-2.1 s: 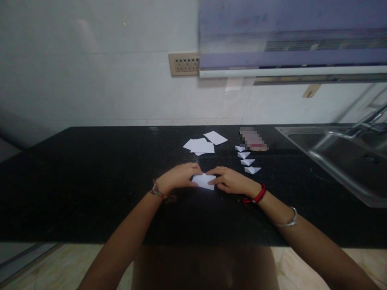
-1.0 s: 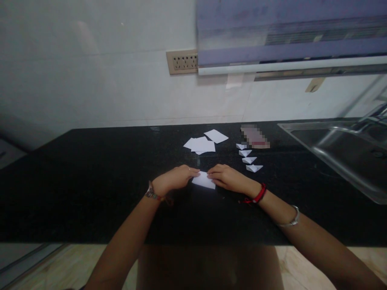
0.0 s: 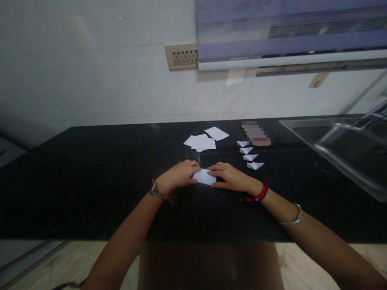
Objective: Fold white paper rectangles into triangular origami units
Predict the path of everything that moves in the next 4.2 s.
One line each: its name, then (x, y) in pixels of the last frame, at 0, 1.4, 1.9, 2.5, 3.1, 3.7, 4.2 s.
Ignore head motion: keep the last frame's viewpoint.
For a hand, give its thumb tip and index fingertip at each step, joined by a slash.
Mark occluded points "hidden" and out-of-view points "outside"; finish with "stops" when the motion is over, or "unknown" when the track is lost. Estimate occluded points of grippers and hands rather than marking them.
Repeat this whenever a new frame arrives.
white paper rectangle: (205, 177) (206, 177) (206, 178) (205, 176) (207, 176) (211, 170) (214, 176)
left hand: (198, 181)/(202, 174) (200, 175)/(203, 175) (193, 173)/(201, 172) (193, 171)/(200, 171) (199, 178)/(197, 173) (204, 168)/(202, 164) (207, 173)/(206, 168)
right hand: (213, 185)/(206, 175) (215, 182)/(216, 178) unknown

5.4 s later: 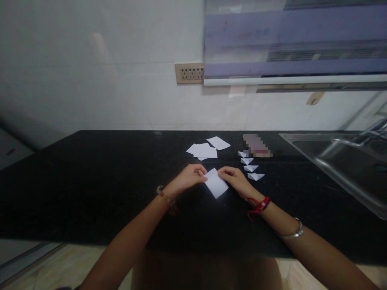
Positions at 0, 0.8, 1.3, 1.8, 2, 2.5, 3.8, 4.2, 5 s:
white paper rectangle: (216, 183) (213, 177) (211, 176) (210, 179) (211, 185) (211, 176) stops
left hand: (208, 180)/(208, 177) (205, 173)/(204, 171) (205, 173)/(203, 170) (202, 175)/(202, 173) (206, 178)/(206, 175) (206, 174)/(206, 173) (207, 174)/(209, 171) (207, 175)/(209, 172) (209, 178)/(210, 175)
right hand: (218, 174)/(217, 176) (220, 175)/(219, 178) (220, 178)/(217, 178) (218, 175)/(215, 170) (216, 182)/(217, 182) (219, 175)/(212, 171) (215, 181)/(210, 171) (215, 182)/(210, 172) (216, 179)/(213, 173)

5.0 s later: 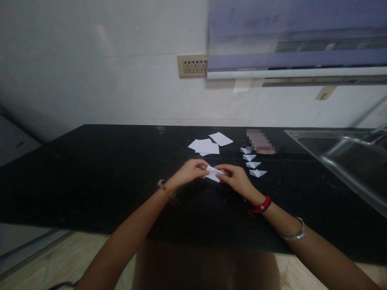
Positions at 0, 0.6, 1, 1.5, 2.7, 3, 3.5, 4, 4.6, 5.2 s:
white paper rectangle: (213, 173) (212, 175) (213, 178) (213, 178) (213, 178) (210, 172) (214, 176) (225, 165) (215, 172) (219, 178)
left hand: (209, 173)/(211, 170) (208, 175)/(209, 171) (209, 178)/(209, 174) (210, 175)/(208, 176) (209, 170)/(207, 175) (207, 165)/(205, 170) (210, 173)/(210, 175) (200, 177)/(200, 178) (212, 170)/(210, 168) (210, 173)/(211, 173)
right hand: (217, 175)/(214, 168) (216, 175)/(215, 175) (217, 174)/(215, 178) (218, 174)/(216, 178) (224, 174)/(225, 178) (219, 172)/(216, 169) (220, 171)/(216, 175) (230, 163)/(230, 168) (222, 166)/(216, 166) (225, 166)/(221, 164)

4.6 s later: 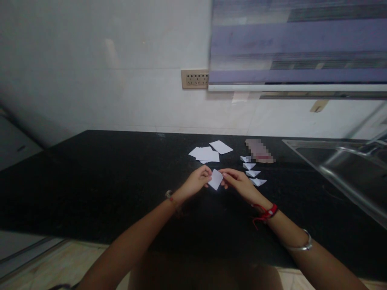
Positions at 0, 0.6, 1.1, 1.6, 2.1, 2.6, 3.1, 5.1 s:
white paper rectangle: (216, 180) (220, 186) (215, 191) (213, 192) stops
left hand: (212, 178)/(210, 176) (211, 181)/(211, 181) (211, 189)/(213, 189) (211, 188)/(213, 187) (210, 189)/(213, 188) (211, 188)/(214, 188) (210, 188)/(213, 188) (210, 188)/(208, 189)
right hand: (223, 174)/(216, 174) (226, 175)/(221, 172) (223, 185)/(216, 176) (222, 191)/(215, 192) (220, 191)/(216, 195) (218, 191)/(216, 193) (218, 192)/(219, 195) (221, 197)/(220, 198)

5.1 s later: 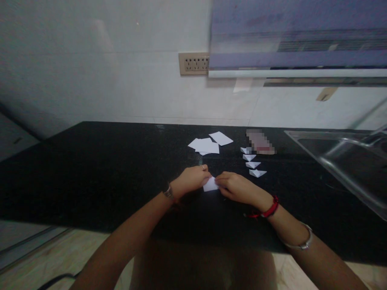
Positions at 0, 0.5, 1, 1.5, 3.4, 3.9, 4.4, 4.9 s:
left hand: (209, 179)/(208, 180) (208, 179)/(210, 179) (209, 179)/(212, 174) (208, 180)/(204, 175) (210, 185)/(209, 185) (203, 188)/(199, 191) (207, 187)/(206, 185) (208, 182)/(206, 183)
right hand: (221, 188)/(219, 189) (224, 189)/(228, 193) (222, 183)/(219, 185) (218, 183)/(214, 183) (218, 183)/(213, 180) (218, 184)/(212, 179) (219, 187)/(213, 181) (219, 181)/(217, 184)

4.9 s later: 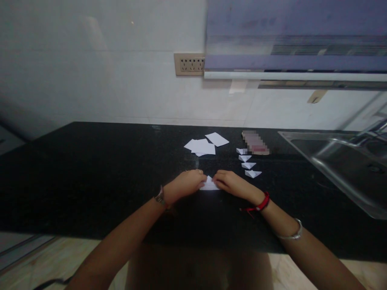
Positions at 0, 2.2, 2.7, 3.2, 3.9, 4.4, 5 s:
left hand: (204, 183)/(202, 185) (195, 185)/(195, 190) (201, 187)/(202, 184) (206, 188)/(204, 182) (203, 178)/(206, 178) (204, 176)/(203, 178) (200, 180)/(201, 181)
right hand: (215, 182)/(213, 185) (225, 184)/(220, 186) (218, 187)/(213, 185) (220, 182)/(215, 183) (218, 179)/(213, 177) (217, 177)/(214, 176) (216, 184)/(213, 185)

